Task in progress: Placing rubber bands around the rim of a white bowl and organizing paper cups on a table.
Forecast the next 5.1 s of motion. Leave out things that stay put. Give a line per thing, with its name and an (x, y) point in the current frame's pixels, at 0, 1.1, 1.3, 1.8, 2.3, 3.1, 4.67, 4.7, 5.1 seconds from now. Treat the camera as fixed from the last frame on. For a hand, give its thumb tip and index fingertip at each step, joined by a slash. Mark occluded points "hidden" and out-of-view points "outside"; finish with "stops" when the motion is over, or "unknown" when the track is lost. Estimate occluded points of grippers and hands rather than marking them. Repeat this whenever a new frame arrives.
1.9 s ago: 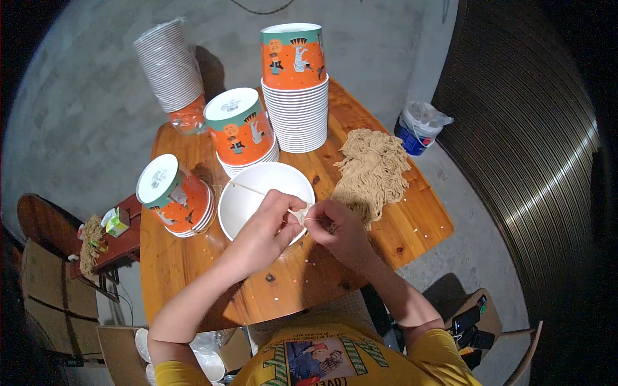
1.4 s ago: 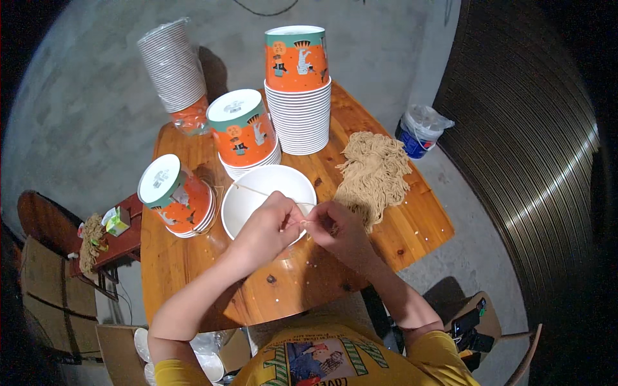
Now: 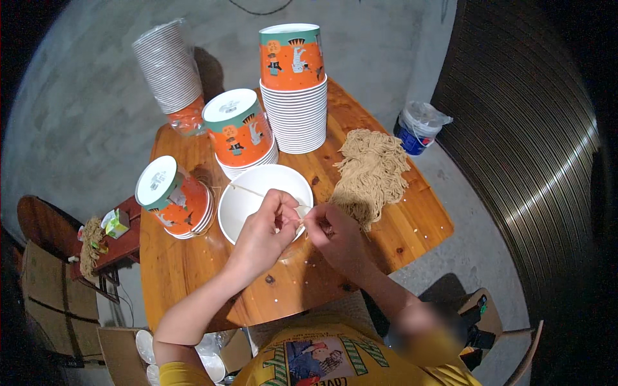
orange Halloween paper bucket: (265, 203) (264, 203) (264, 203) (266, 202) (268, 201) (267, 200) (289, 193) stops
piece of tan twine: (299, 219) (301, 221) (301, 221) (302, 221) (305, 225) (298, 225) (300, 217) (300, 216) (315, 188)
left hand: (294, 221)/(290, 208) (296, 220)/(290, 205) (296, 221)/(292, 205) (299, 226)/(299, 206) (296, 224)/(297, 219) (298, 222)/(292, 217) (283, 233)/(287, 233) (284, 233)/(288, 234) (256, 235)/(253, 223)
right hand: (307, 221)/(311, 219) (312, 228)/(316, 224) (310, 228)/(316, 223) (310, 223)/(313, 219) (313, 230)/(316, 226) (303, 246)/(308, 244) (301, 284)/(297, 282) (301, 283)/(296, 280) (333, 236)/(321, 217)

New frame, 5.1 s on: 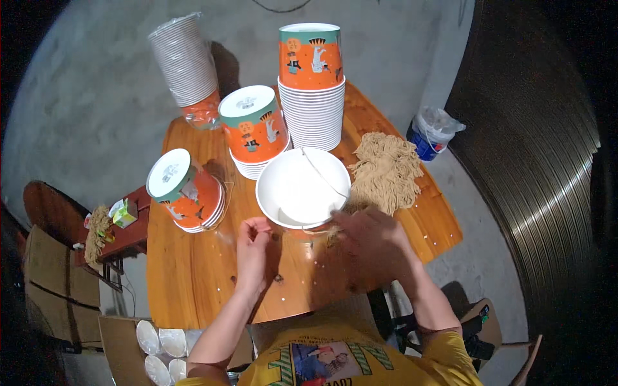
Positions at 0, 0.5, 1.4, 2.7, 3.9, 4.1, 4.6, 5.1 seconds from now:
orange Halloween paper bucket: (303, 191) (245, 187) (172, 160) (183, 181) stops
orange Halloween paper bucket: (254, 124) (254, 124) (254, 124) (254, 124) (251, 122) (247, 116) (260, 90) (281, 200)
piece of tan twine: (333, 189) (282, 185) (195, 180) (216, 191) hidden hidden hidden hidden
left hand: (269, 232)/(268, 220) (217, 277)/(180, 194) (166, 172)/(131, 153) (178, 198)/(149, 180) (211, 204)/(199, 185) (238, 206)/(231, 187) (223, 167)/(225, 151) (243, 196)/(249, 187)
right hand: (347, 238)/(338, 218) (311, 150)/(311, 160) (204, 140)/(202, 135) (203, 166)/(205, 152) (263, 110)/(262, 103) (262, 100)/(261, 92) (316, 101)/(314, 88) (354, 218)/(347, 204)

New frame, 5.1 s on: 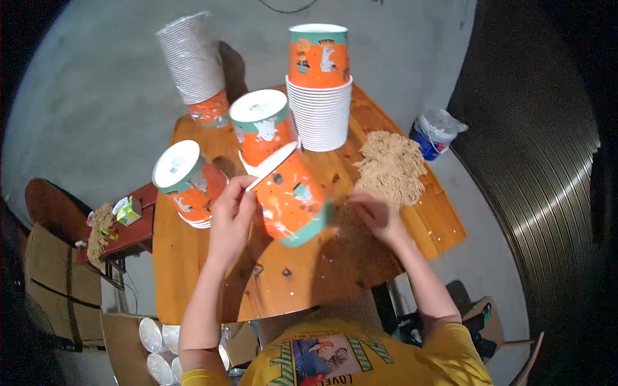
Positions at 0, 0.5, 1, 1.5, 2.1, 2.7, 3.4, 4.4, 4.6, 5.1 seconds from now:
piece of tan twine: hidden hidden hidden (323, 242) (333, 240) (331, 240) (302, 249) (301, 231) stops
left hand: (252, 192)/(257, 184) (269, 237)/(276, 225) (317, 240)/(315, 220) (305, 257)/(316, 259) (326, 243)/(331, 242) (320, 253)/(322, 258) (300, 252)/(294, 250) (293, 235)/(296, 222) (295, 234)/(298, 220) (296, 222)/(301, 214)
right hand: (357, 214)/(351, 201) (351, 209)/(350, 205) (338, 233)/(338, 225) (354, 223)/(354, 218) (341, 236)/(344, 232) (343, 235)/(345, 228) (307, 257)/(308, 245) (310, 231)/(315, 231) stops

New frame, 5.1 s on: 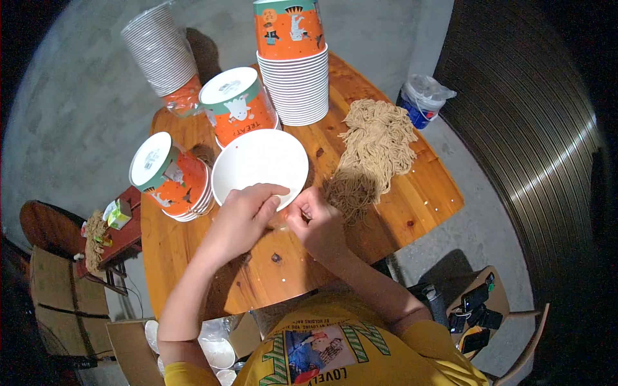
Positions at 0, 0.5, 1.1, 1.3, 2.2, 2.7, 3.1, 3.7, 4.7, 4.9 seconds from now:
orange Halloween paper bucket: (260, 176) (259, 175) (257, 174) (257, 174) (255, 188) (258, 189) stops
piece of tan twine: (286, 211) (291, 205) (286, 181) (286, 179) (284, 197) (293, 197) (299, 189) (301, 202) (300, 204) (299, 206)
left hand: (277, 202)/(282, 193) (285, 196)/(281, 198) (283, 183)/(284, 175) (288, 190)/(291, 174) (288, 211)/(291, 207) (297, 214)/(302, 210) (298, 205)/(302, 204) (298, 206)/(301, 201) (299, 202)/(297, 200) (297, 200)/(295, 199)
right hand: (294, 207)/(301, 205) (295, 208)/(302, 202) (290, 187)/(292, 186) (291, 184)/(293, 186) (292, 159)/(282, 175) (277, 164)/(272, 171) (307, 193)/(305, 182) (308, 209)/(313, 201) (309, 205)/(314, 201) (302, 217)/(308, 214)

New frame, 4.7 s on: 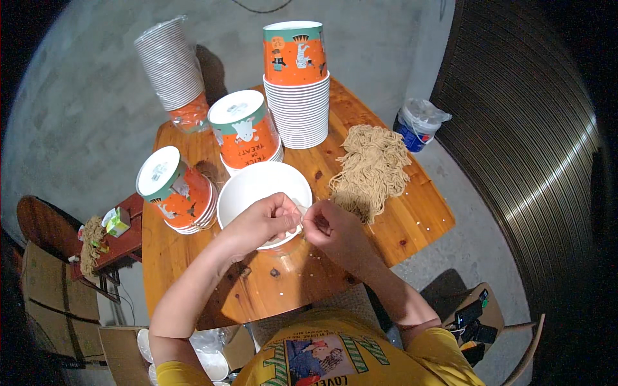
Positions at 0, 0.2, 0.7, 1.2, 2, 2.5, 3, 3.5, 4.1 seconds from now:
left hand: (299, 220)/(297, 218) (297, 218)/(296, 217) (293, 223)/(295, 214) (292, 227)/(301, 213) (286, 229)/(287, 220) (287, 232)/(288, 218) (285, 234)/(289, 217) (286, 232)/(287, 225) (287, 229)/(281, 223)
right hand: (308, 224)/(313, 219) (301, 234)/(307, 231) (303, 234)/(301, 230) (301, 231)/(305, 221) (301, 229)/(305, 229) (298, 234)/(301, 233) stops

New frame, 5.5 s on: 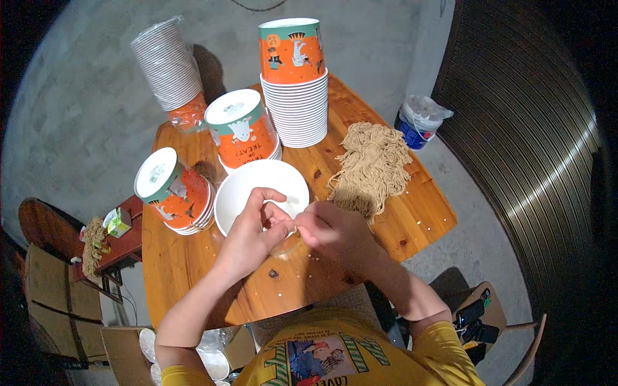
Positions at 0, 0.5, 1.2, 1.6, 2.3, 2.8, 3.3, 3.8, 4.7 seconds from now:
piece of tan twine: (294, 228) (293, 222) (292, 227) (293, 229) (288, 242) (286, 240) (288, 254) (288, 255) (274, 268)
left hand: (290, 224)/(283, 204) (289, 230)/(287, 211) (285, 230)/(284, 209) (283, 230)/(286, 218) (278, 229)/(279, 224) (280, 229)/(279, 227) (262, 260)/(266, 259) (286, 254)/(291, 256) (266, 229)/(275, 229)
right hand: (305, 229)/(305, 222) (300, 230)/(303, 228) (299, 226)/(303, 226) (301, 225)/(305, 229) (294, 247)/(293, 252) (286, 257)/(293, 260) (292, 285)/(296, 277) (295, 286)/(298, 281) (287, 301)/(287, 295)

